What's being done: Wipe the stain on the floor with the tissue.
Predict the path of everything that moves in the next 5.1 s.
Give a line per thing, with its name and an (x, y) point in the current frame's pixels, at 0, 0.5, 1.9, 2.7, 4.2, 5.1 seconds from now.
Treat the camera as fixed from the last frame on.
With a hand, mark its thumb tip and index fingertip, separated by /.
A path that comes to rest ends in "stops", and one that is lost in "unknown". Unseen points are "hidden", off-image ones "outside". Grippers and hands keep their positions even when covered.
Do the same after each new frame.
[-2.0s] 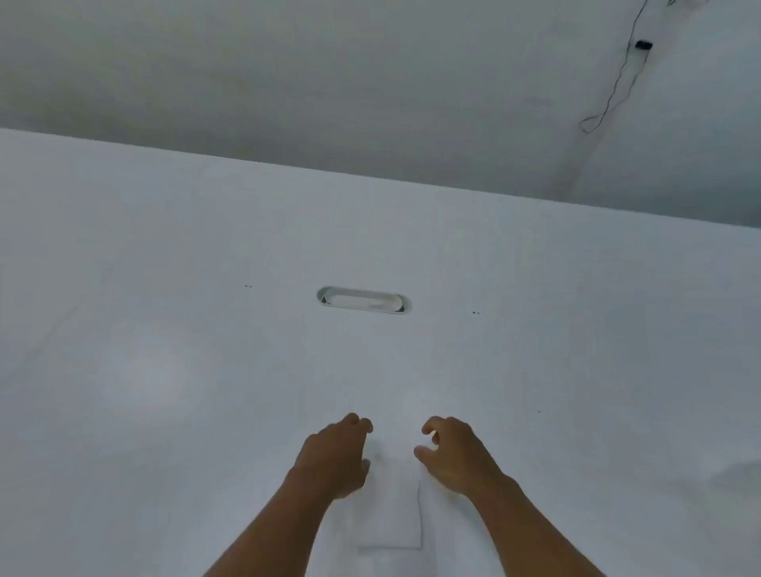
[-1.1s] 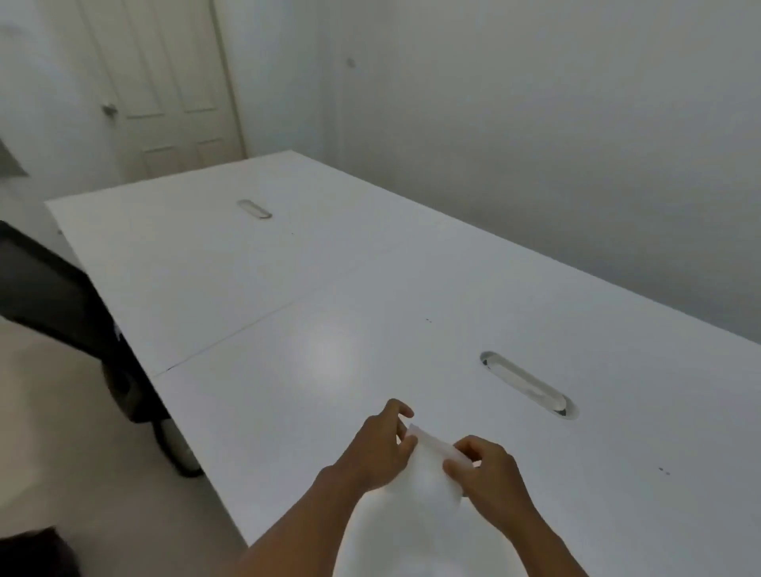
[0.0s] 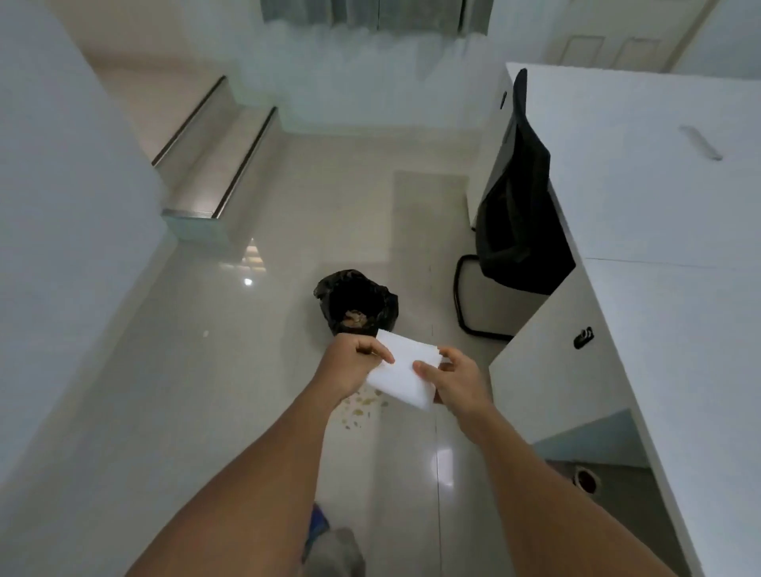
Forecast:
white paper tissue: (403, 369) (352, 342) (375, 394) (375, 396) (387, 398) (390, 402)
left hand: (374, 360)/(391, 364) (345, 355)/(347, 329) (374, 397)/(371, 383) (347, 443)/(332, 408) stops
right hand: (417, 368)/(427, 354) (372, 350)/(369, 335) (382, 393)/(384, 382) (369, 404)/(376, 387) (378, 411)/(390, 393) (375, 410)/(394, 396)

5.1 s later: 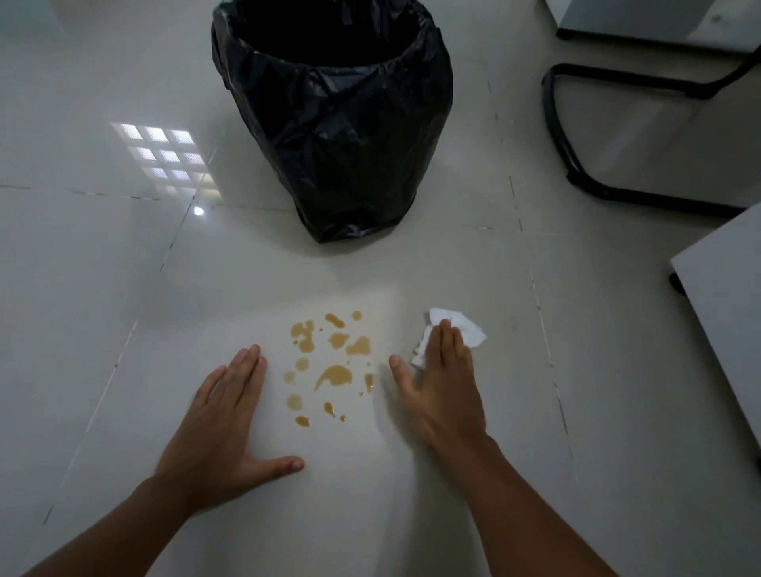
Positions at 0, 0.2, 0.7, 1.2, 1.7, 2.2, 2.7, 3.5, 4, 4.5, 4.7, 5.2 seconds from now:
white paper tissue: (447, 333) (505, 323) (512, 329) (418, 399) (421, 366) (382, 317) (366, 311) (368, 324) (348, 307) (300, 327) (284, 336) (277, 357)
left hand: (302, 463)/(261, 365) (303, 461)/(261, 362) (299, 461)/(258, 363) (304, 459)/(260, 363) (300, 461)/(249, 361) (292, 461)/(238, 361) stops
right hand: (394, 359)/(445, 322) (454, 332)/(506, 313) (456, 338)/(516, 321) (380, 459)/(412, 390) (380, 426)/(409, 359) (356, 352)/(368, 299) (366, 317)/(364, 289) (372, 332)/(366, 306) (337, 334)/(344, 298) (305, 345)/(301, 308) (266, 374)/(275, 320) (298, 365)/(288, 361)

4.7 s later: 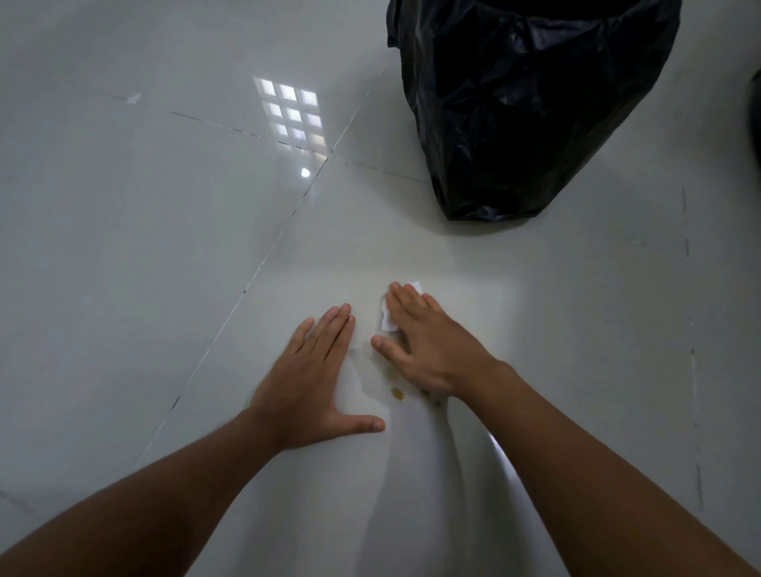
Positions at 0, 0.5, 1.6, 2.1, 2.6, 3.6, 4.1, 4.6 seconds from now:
white paper tissue: (398, 303) (387, 323) (408, 325) (409, 346) (403, 349) (459, 334) (415, 370) (463, 363)
left hand: (384, 421)/(350, 317) (384, 422)/(349, 316) (369, 417)/(345, 317) (369, 416)/(345, 318) (367, 418)/(346, 318) (367, 431)/(344, 318) stops
right hand: (376, 336)/(391, 286) (407, 337)/(397, 330) (423, 343)/(410, 330) (416, 349)/(408, 348) (409, 352)/(398, 348) (470, 337)/(461, 332) (424, 378)/(410, 379) (479, 372)/(480, 371)

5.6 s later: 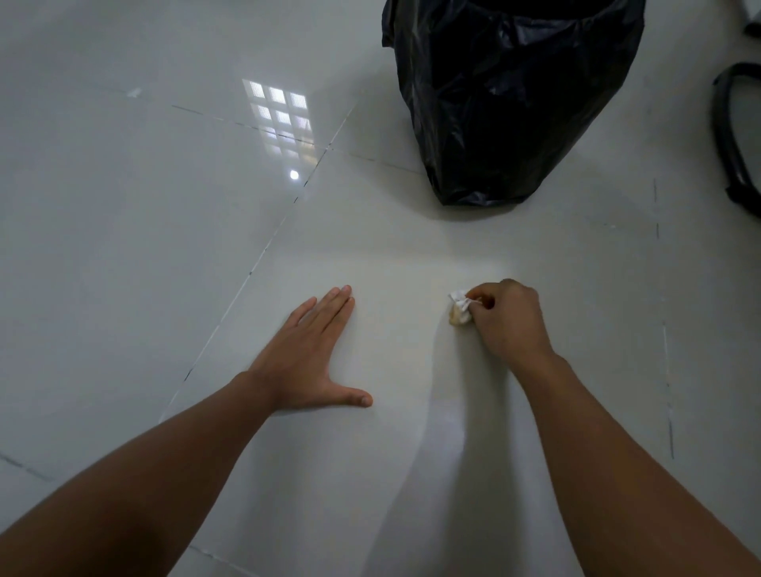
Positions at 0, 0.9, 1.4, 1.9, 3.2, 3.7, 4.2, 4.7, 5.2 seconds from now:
white paper tissue: (460, 307) (426, 279) (398, 304) (394, 401) (537, 298) (393, 290) (573, 368) (479, 398) (515, 347)
left hand: (373, 394)/(351, 294) (358, 378)/(335, 289) (350, 395)/(331, 291) (347, 404)/(331, 290) (353, 398)/(334, 295) stops
right hand: (476, 306)/(466, 302) (440, 303)/(429, 289) (412, 317)/(395, 312) (431, 426)/(395, 398) (504, 325)/(541, 300) (382, 331)/(393, 288) (517, 389)/(580, 372) (425, 446)/(478, 401) (487, 383)/(522, 348)

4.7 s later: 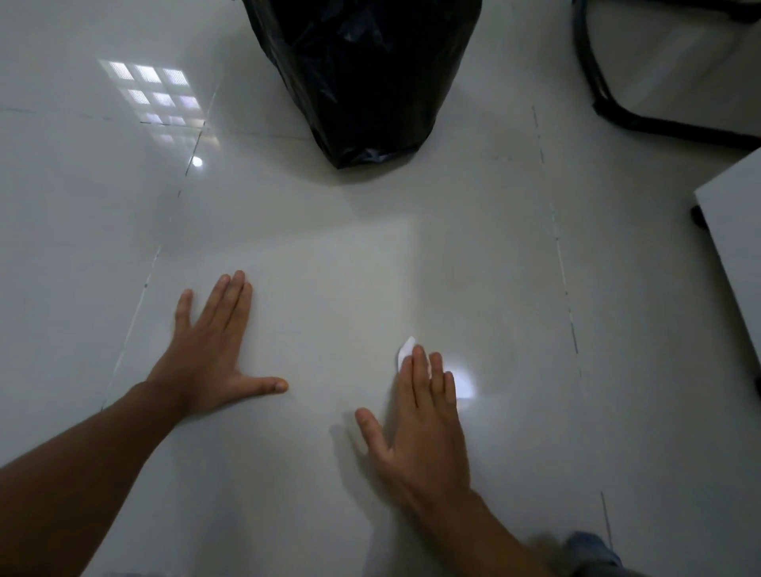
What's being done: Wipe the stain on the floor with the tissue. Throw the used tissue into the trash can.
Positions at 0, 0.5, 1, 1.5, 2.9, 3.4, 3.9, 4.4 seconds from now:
white paper tissue: (407, 352) (432, 295) (387, 279) (336, 239) (382, 263) (394, 283) (407, 115) outside
left hand: (286, 381)/(245, 291) (287, 380)/(246, 287) (290, 383)/(246, 286) (291, 381)/(242, 281) (290, 382)/(241, 282) (299, 342)/(261, 261) (324, 105)/(313, 80) outside
right hand: (365, 411)/(408, 354) (413, 336)/(439, 294) (372, 321)/(389, 275) (324, 273)/(335, 229) (382, 275)/(380, 279) (377, 286)/(383, 290) (397, 103)/(398, 103) outside

